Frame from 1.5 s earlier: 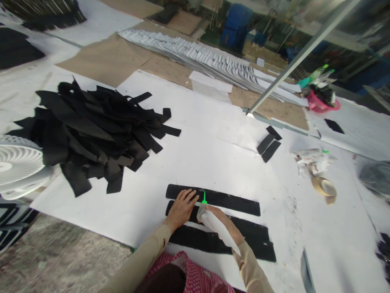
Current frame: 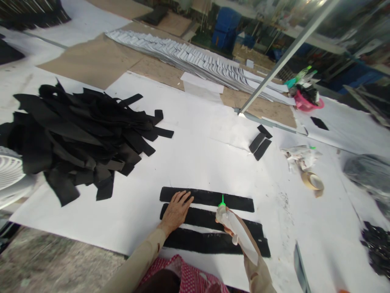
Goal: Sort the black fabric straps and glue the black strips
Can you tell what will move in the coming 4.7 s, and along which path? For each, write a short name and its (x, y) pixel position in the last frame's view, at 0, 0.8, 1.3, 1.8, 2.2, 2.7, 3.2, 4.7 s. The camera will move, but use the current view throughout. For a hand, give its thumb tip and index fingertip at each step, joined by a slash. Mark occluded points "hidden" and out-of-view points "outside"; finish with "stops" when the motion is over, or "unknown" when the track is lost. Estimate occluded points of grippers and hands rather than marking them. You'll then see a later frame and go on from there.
small glue bottle with green nozzle: (222, 212) (231, 180) stops
white cloth piece: (242, 237) (230, 200) (207, 209) (243, 213) (217, 212) (219, 210) (223, 215) (233, 212)
right hand: (228, 208)/(222, 215) (229, 179)/(233, 175) (204, 193)/(204, 193) (231, 193)/(230, 196) (214, 193)/(213, 194) (219, 192)/(218, 193) (218, 196)/(218, 197) (228, 195)/(227, 194)

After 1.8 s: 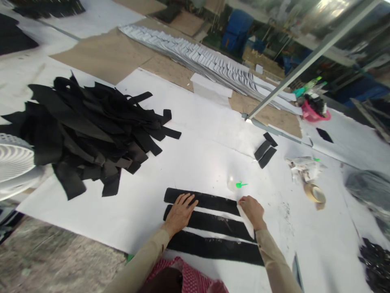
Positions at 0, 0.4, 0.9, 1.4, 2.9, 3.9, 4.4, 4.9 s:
white cloth piece: (246, 221) (220, 217) (222, 215) (225, 221) (235, 218) (243, 224) (234, 236) (232, 242)
right hand: (235, 200)/(234, 202) (218, 198)/(217, 199) (223, 197)/(222, 199) (222, 202)/(221, 202) (232, 201)/(230, 200) (240, 206)/(238, 205) (232, 215)/(230, 213) (230, 221)/(228, 219)

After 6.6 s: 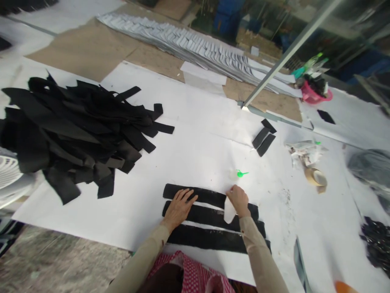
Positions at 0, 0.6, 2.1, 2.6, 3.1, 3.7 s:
white cloth piece: (229, 210) (209, 208) (203, 205) (206, 205) (234, 219) (232, 219)
long black fabric strip: (212, 217) (212, 217) (212, 217) (212, 217) (212, 217) (208, 227)
left hand: (189, 202)/(198, 195) (189, 203)/(198, 195) (189, 203)/(197, 196) (189, 203)/(198, 196) (189, 203)/(198, 196) (182, 205)/(186, 198)
right hand: (229, 193)/(228, 192) (206, 189)/(206, 189) (203, 187)/(202, 187) (206, 188)/(205, 187) (230, 199)/(228, 198) (225, 202)/(223, 199)

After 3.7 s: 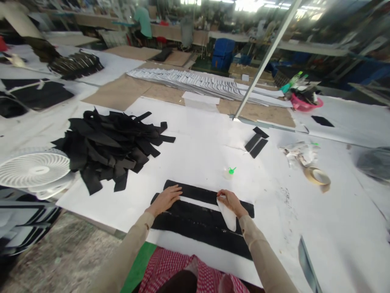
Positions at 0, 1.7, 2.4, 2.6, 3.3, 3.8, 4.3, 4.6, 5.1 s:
white cloth piece: (227, 215) hidden (259, 271) (255, 271) (239, 271) outside (264, 267) (264, 252) (272, 255)
long black fabric strip: (201, 215) (199, 216) (206, 219) stops
left hand: (179, 198)/(184, 193) (174, 190)/(173, 194) (177, 197)/(176, 196) (177, 197)/(176, 196) (155, 184)/(159, 185) (165, 223)/(170, 220) (156, 211)/(154, 206) (156, 212)/(155, 210) (154, 214)/(153, 215)

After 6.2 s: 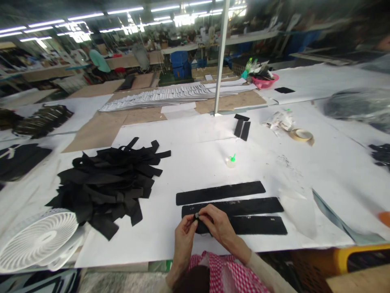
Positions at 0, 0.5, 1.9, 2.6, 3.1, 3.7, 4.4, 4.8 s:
long black fabric strip: (239, 225) (239, 226) (238, 228) (239, 228) (236, 229) (226, 226) (220, 229) (233, 221)
left hand: (198, 219)/(198, 216) (197, 222)/(197, 221) (197, 221)/(198, 220) (196, 224)/(201, 225) (195, 226)/(199, 226) (180, 225)/(178, 228) (178, 228)/(177, 232) (188, 225)/(187, 228)
right hand: (201, 216)/(199, 217) (200, 221)/(198, 221) (202, 220)/(199, 221) (205, 221)/(202, 224) (225, 206)/(224, 210) (287, 227)/(288, 238) (274, 220)/(276, 219) (285, 209)/(286, 206)

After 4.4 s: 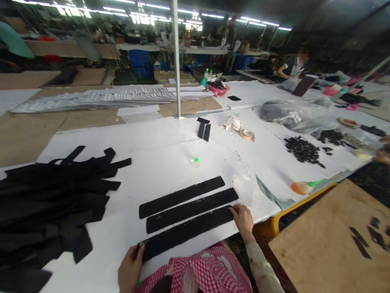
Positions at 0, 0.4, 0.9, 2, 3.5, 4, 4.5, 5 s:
long black fabric strip: (184, 195) (184, 195) (184, 195) (186, 192) (183, 200) (188, 203) outside hidden
long black fabric strip: (194, 208) (194, 208) (194, 208) (195, 213) (196, 231) (192, 234) outside hidden
long black fabric strip: (189, 230) (200, 218) (198, 210) (187, 198) (182, 203) (184, 206) outside hidden
left hand: (143, 243)/(142, 249) (154, 237)/(154, 240) (155, 224)/(152, 224) (149, 218)/(141, 214) (204, 208)/(199, 195) (201, 204)/(200, 199) (133, 288)/(119, 274) unknown
right hand: (232, 207)/(234, 207) (239, 196)/(240, 193) (236, 195)/(236, 192) (222, 184)/(222, 183) (206, 199)/(209, 199) (207, 209)/(205, 209) (179, 259)/(161, 231) outside

